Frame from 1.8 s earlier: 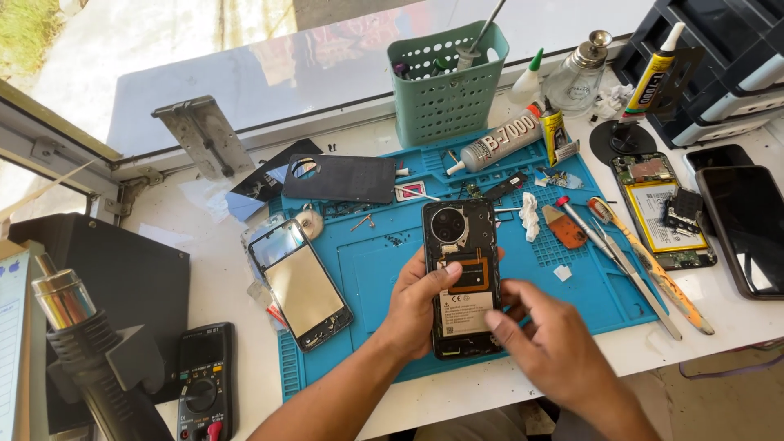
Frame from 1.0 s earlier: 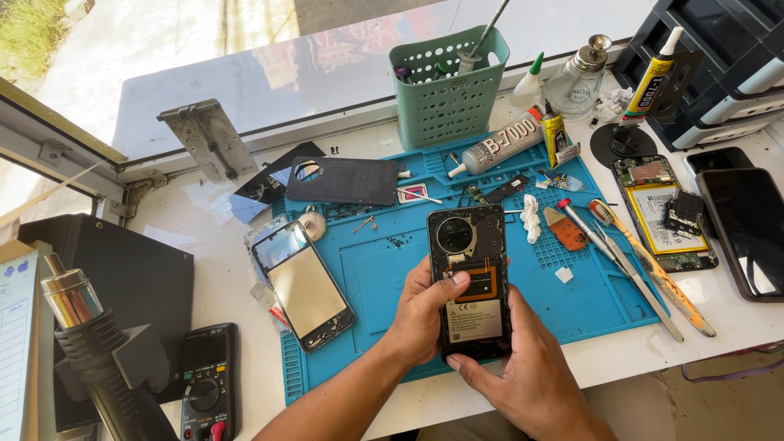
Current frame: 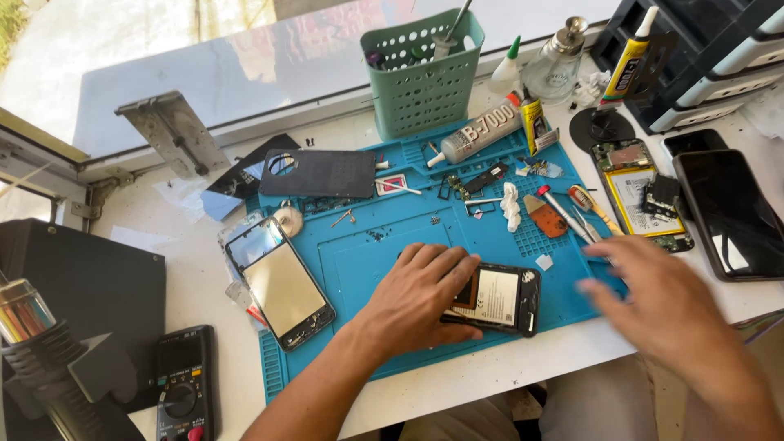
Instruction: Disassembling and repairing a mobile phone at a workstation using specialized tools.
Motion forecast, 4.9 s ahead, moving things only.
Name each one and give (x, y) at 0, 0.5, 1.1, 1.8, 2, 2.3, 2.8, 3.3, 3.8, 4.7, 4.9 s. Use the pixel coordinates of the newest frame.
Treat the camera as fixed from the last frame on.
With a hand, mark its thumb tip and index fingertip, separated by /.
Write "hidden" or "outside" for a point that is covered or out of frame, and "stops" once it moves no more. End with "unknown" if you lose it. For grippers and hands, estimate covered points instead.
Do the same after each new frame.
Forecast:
black smartphone with back cover removed and round camera: (472, 293) (465, 292) (458, 291) (450, 296) stops
long metal tweezers: (593, 233) (615, 249) (629, 344) (623, 353) (624, 367) (585, 377) (570, 373) (564, 359) (568, 356) (572, 347) (573, 348)
left hand: (480, 339)/(479, 258) (481, 336)/(469, 259) (481, 332)/(458, 264) (506, 337)/(501, 256) (510, 330)/(499, 252) (513, 327)/(496, 249) (516, 324)/(490, 253) (513, 323)/(485, 257) (515, 322)/(487, 257) (514, 322)/(490, 253) (513, 322)/(491, 252)
right hand: (577, 294)/(579, 258) (634, 285)/(633, 250) (640, 351)/(583, 321) (565, 331)/(568, 312) (559, 332)/(573, 328) (538, 330)/(555, 342) (534, 322)/(548, 343) (527, 309)/(540, 328) (524, 307)/(536, 317) (530, 312)/(541, 315) (530, 311)/(542, 314)

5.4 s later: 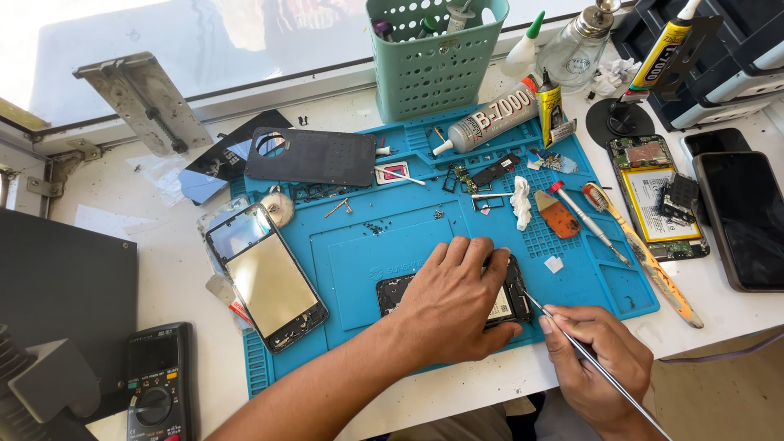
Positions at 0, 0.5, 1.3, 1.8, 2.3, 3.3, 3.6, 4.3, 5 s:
long metal tweezers: (598, 366) (580, 365) (580, 376) (584, 373) (602, 355) (593, 367) (598, 365) (603, 362) (584, 371)
right hand: (543, 321)/(555, 326) (534, 318)/(545, 325) (539, 320)/(538, 313) (534, 314)/(551, 324) (543, 299)/(551, 303) (537, 322)/(547, 325) (537, 324)/(550, 323) (537, 324)/(550, 320) (531, 319)/(539, 316)

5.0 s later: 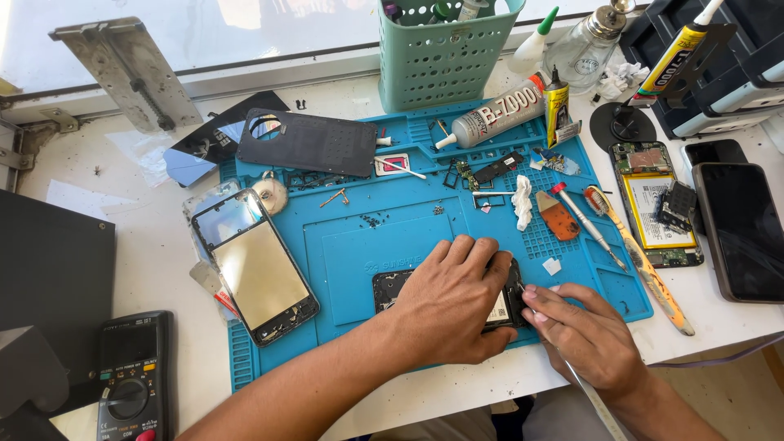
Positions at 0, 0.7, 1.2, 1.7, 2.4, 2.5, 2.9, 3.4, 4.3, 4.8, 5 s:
long metal tweezers: (578, 376) (587, 377) (597, 368) (575, 357) (587, 368) (583, 369) (586, 367) (614, 362) (644, 330) (624, 341) (621, 362)
left hand: (518, 337)/(499, 263) (519, 339)/(503, 261) (518, 340)/(501, 263) (518, 338)/(501, 262) (517, 338)/(502, 261) (518, 337)/(502, 261) (518, 340)/(501, 264) (521, 342)/(509, 262) (520, 305)/(514, 301) outside/(538, 438) outside/(527, 439)
right hand: (526, 322)/(535, 319) (530, 316)/(542, 319) (531, 320)/(546, 322) (523, 306)/(536, 307) (526, 316)/(543, 323) (524, 315)/(542, 322) (532, 304)/(541, 308) (540, 316)/(560, 315) (582, 316)/(583, 312) (550, 307)/(563, 296) (549, 315)/(559, 310)

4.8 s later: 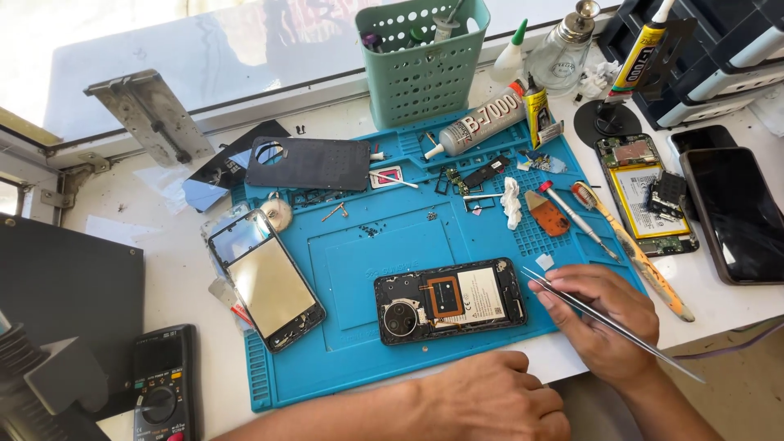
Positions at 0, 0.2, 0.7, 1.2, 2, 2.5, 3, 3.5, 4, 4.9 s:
long metal tweezers: (612, 325) (611, 345) (595, 355) (577, 370) (558, 366) (586, 357) (570, 359) (575, 361) (572, 363) (595, 343)
left hand: (550, 435)/(540, 425) (544, 431)/(531, 428) (534, 336)/(522, 321) (522, 330)/(493, 253) (519, 324)/(488, 260) (523, 329)/(489, 257) stops
right hand: (542, 297)/(552, 285) (541, 304)/(549, 298) (536, 311)/(548, 315) (526, 313)/(543, 322) (522, 304)/(534, 319) (530, 309)/(545, 313) (525, 304)/(540, 316) (526, 309)/(542, 317) (525, 305)/(542, 319) (533, 301)/(543, 304)

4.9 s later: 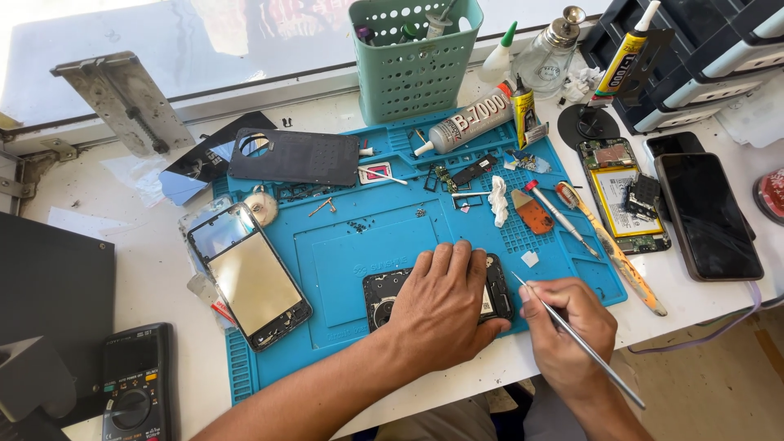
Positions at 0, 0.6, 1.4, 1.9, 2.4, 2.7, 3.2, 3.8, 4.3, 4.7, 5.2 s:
long metal tweezers: (578, 341) (562, 347) (538, 350) (547, 350) (559, 350) (559, 342) (571, 345) (585, 324) (583, 330) (571, 326) (563, 310)
right hand: (519, 300)/(528, 303) (511, 299)/(522, 306) (507, 297)/(526, 316) (508, 301)/(523, 310) (510, 302)/(525, 305) (513, 297)/(526, 300) (516, 302)/(528, 301) (520, 297)/(529, 300) (516, 300)/(524, 303) (528, 312)/(521, 299) (531, 311)/(523, 304)

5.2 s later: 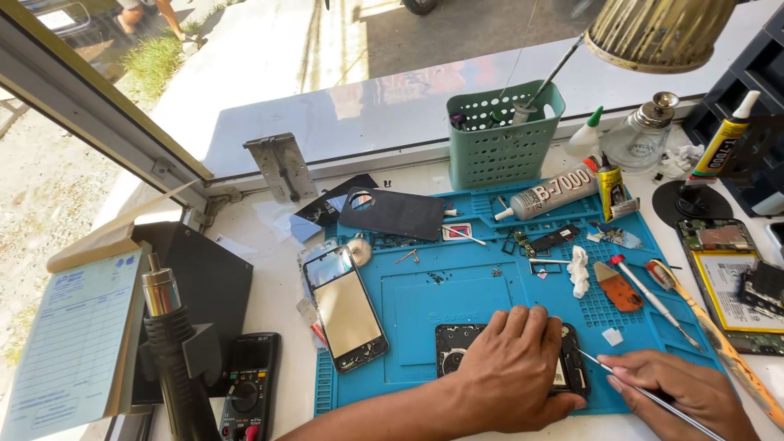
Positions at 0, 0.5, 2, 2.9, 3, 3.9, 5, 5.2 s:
long metal tweezers: (654, 399) (605, 384) outside (649, 440) (648, 436) (654, 439) (654, 433) (650, 429)
left hand: (587, 403)/(551, 328) (588, 406)/(555, 330) (571, 352)/(578, 340) (577, 342)/(566, 339) (579, 343)/(567, 339) (585, 342)/(564, 342) (586, 353)/(564, 346) (584, 352)/(562, 345)
right hand: (615, 393)/(605, 383) (600, 407)/(599, 391) (596, 403)/(597, 386) (599, 405)/(607, 392) (599, 407)/(607, 392) (602, 403)/(612, 393) stops

